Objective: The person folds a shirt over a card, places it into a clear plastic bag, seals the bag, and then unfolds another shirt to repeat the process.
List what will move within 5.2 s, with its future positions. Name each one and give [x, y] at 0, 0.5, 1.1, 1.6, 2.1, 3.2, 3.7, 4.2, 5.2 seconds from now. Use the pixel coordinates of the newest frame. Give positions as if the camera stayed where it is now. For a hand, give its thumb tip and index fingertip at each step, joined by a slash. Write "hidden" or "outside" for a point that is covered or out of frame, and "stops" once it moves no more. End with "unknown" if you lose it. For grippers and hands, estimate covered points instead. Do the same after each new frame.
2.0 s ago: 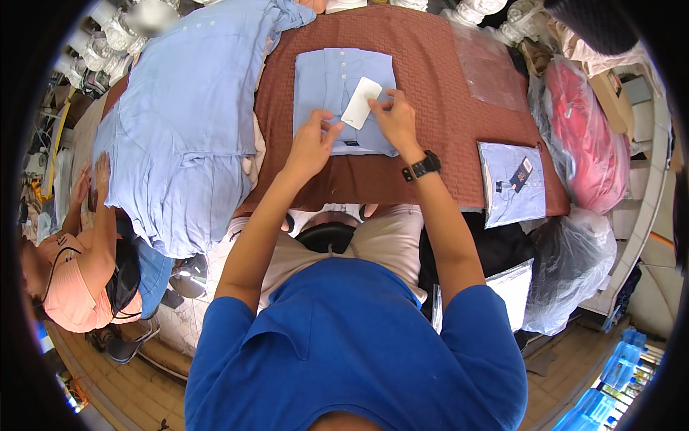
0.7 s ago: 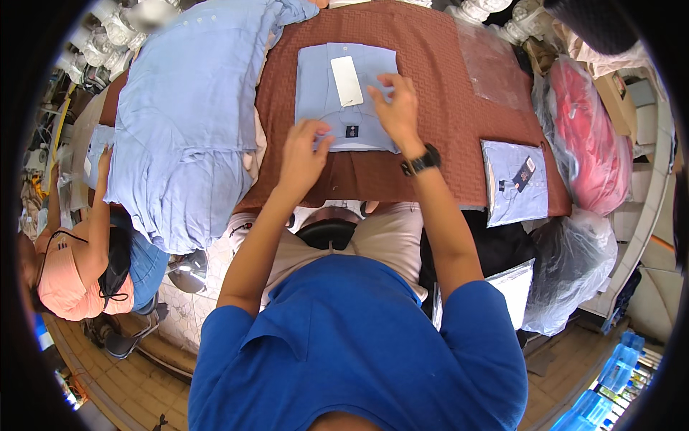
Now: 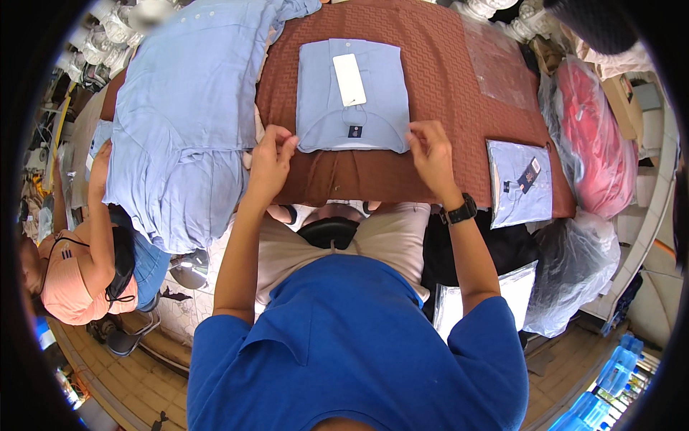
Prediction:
clear plastic bag: [497, 62] [497, 62] [497, 62] [497, 62] [497, 62] [497, 62] [504, 62] [474, 51] [415, 130]
left hand: [299, 144]/[293, 141] [305, 133]/[299, 138] [297, 96]/[294, 106] [302, 72]/[297, 82] [310, 57]/[306, 65] [365, 91]/[366, 70] [366, 94]/[366, 70] [372, 67]/[347, 28] [365, 82]/[361, 84]
right hand: [411, 135]/[413, 131] [403, 135]/[413, 139] [405, 104]/[411, 108] [409, 86]/[414, 92] [398, 69]/[403, 73] [371, 79]/[374, 63] [469, 73]/[481, 69] [511, 53]/[513, 50] [474, 81]/[480, 70]

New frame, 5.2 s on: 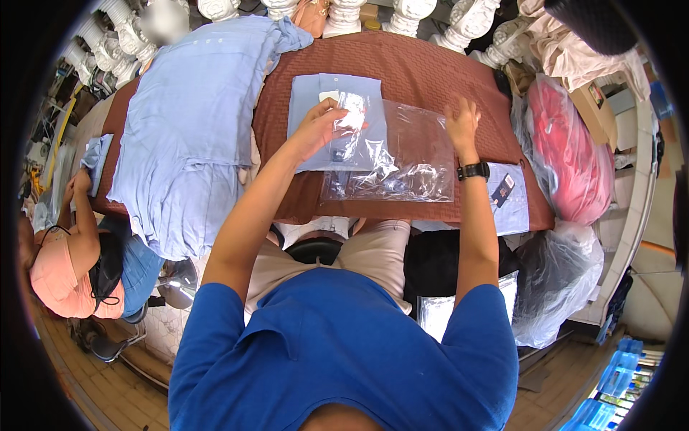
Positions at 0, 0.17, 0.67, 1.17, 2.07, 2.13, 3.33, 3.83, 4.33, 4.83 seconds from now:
clear plastic bag: [390, 151] [386, 151] [372, 162] [368, 171] [399, 156] [399, 156] [379, 165] [377, 167] [378, 167] [371, 158]
left hand: [347, 110]/[344, 111] [349, 111]/[351, 107] [349, 118]/[352, 106] [349, 116]/[344, 108] [377, 133]/[374, 122] [377, 131]/[372, 123] [352, 141]/[374, 141] [350, 135]/[353, 140] [316, 129]/[322, 138] [322, 139]/[342, 139]
right hand: [445, 107]/[451, 96] [396, 105]/[396, 87] [363, 115]/[364, 114] [371, 119]/[369, 113] [384, 122]/[383, 116] [384, 122]/[383, 116] [389, 109]/[388, 106] [385, 112]/[385, 112] [379, 115]/[381, 116] [376, 102]/[380, 110]

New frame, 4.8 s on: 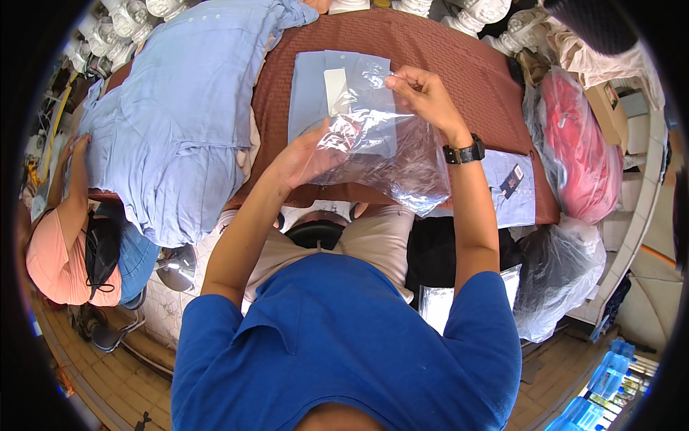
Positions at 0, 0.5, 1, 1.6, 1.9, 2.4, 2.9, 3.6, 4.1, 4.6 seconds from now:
navy and white hang tags: [337, 92] [337, 92] [337, 92] [337, 92] [337, 92] [337, 92] [337, 92] [339, 89] [339, 88] [345, 126]
clear plastic bag: [381, 142] [381, 148] [368, 148] [380, 152] [383, 143] [372, 98] [372, 103] [428, 78] [432, 77] [430, 86]
left hand: [327, 119]/[349, 120] [330, 128]/[335, 134] [304, 121]/[310, 111] [302, 157]/[309, 128] [286, 157]/[292, 131] [293, 138]/[298, 117] [326, 125]/[323, 105] [355, 99]/[334, 80] [334, 100]/[322, 76] [313, 114]/[282, 107]
right hand: [388, 82]/[391, 90] [386, 90]/[389, 91] [386, 94]/[387, 88] [423, 123]/[424, 123] [423, 111]/[427, 111] [410, 57]/[418, 42] [356, 137]/[367, 121] [473, 73]/[474, 80] [484, 68]/[485, 72] [489, 70]/[487, 73]

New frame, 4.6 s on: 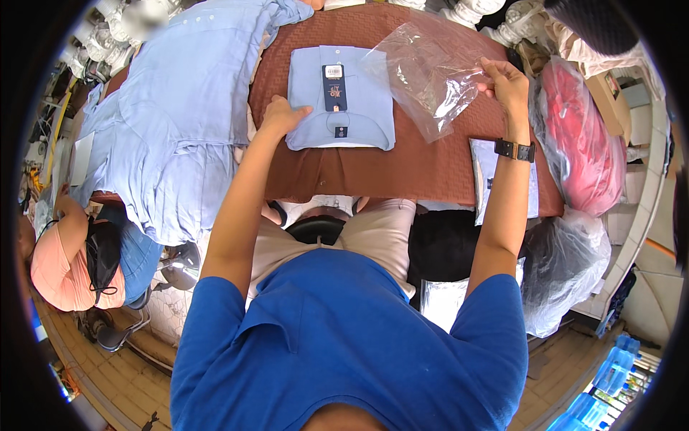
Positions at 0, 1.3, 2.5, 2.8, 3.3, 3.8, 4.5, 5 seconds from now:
folded light blue shirt: [340, 98] [342, 95] [343, 131] [342, 131] [342, 131] [342, 131] [345, 132] [352, 131]
clear plastic bag: [426, 78] [445, 74] [432, 52] [392, 21] [366, 37] [367, 41] [365, 36] [367, 34]
left hand: [310, 110]/[280, 104] [334, 119]/[327, 118] [332, 188]/[322, 184] [312, 193]/[307, 178] [337, 79]/[349, 42] [341, 66]/[361, 61] [338, 47]/[353, 38] [327, 55]/[356, 45]
right hand: [486, 59]/[484, 63] [511, 60]/[508, 65] outside outside [384, 70]/[384, 67] [388, 89]/[411, 94] [381, 92]/[385, 85] [398, 99]/[402, 94]

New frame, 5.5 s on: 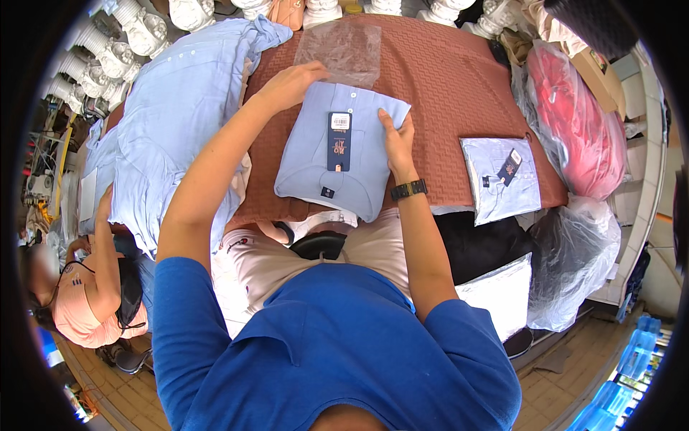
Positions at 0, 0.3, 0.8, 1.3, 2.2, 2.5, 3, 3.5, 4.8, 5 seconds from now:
clear plastic bag: [339, 56] [337, 62] [337, 62] [336, 64] [338, 69] [339, 70] [337, 69] [336, 72] [330, 71] [339, 70]
left hand: [308, 82]/[329, 75] [327, 103]/[352, 89] [348, 104]/[359, 93] [354, 103]/[378, 84] [352, 125]/[374, 120] [361, 123]/[368, 108] [305, 95]/[299, 90] [299, 92]/[305, 89] [293, 100]/[285, 90] [358, 109]/[366, 84]
right hand: [383, 110]/[387, 105] [378, 109]/[383, 104] [382, 100]/[381, 94] [380, 95]/[377, 85] [396, 112]/[397, 112] [397, 112]/[399, 113] [389, 105]/[392, 107] [379, 103]/[375, 98] [374, 100]/[375, 95] [384, 101]/[381, 96]

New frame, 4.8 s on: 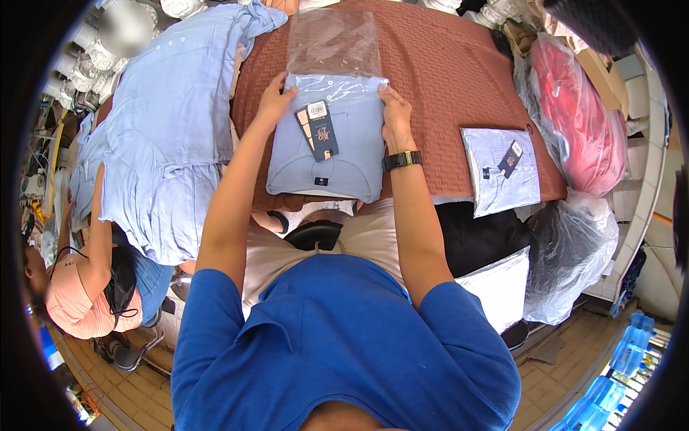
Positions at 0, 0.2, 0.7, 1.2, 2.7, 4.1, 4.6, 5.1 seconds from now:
left hand: [296, 85]/[288, 74] [364, 96]/[373, 71] [382, 96]/[393, 86] [391, 90]/[396, 84] [290, 102]/[290, 105] [296, 160]/[294, 154] [300, 164]/[299, 161] [301, 173]/[302, 166]
right hand: [379, 88]/[380, 83] [389, 89]/[387, 85] [390, 95]/[388, 85] [383, 97]/[380, 85] [385, 104]/[394, 106] [384, 143]/[384, 155] [367, 154]/[369, 157] [377, 169]/[368, 165]

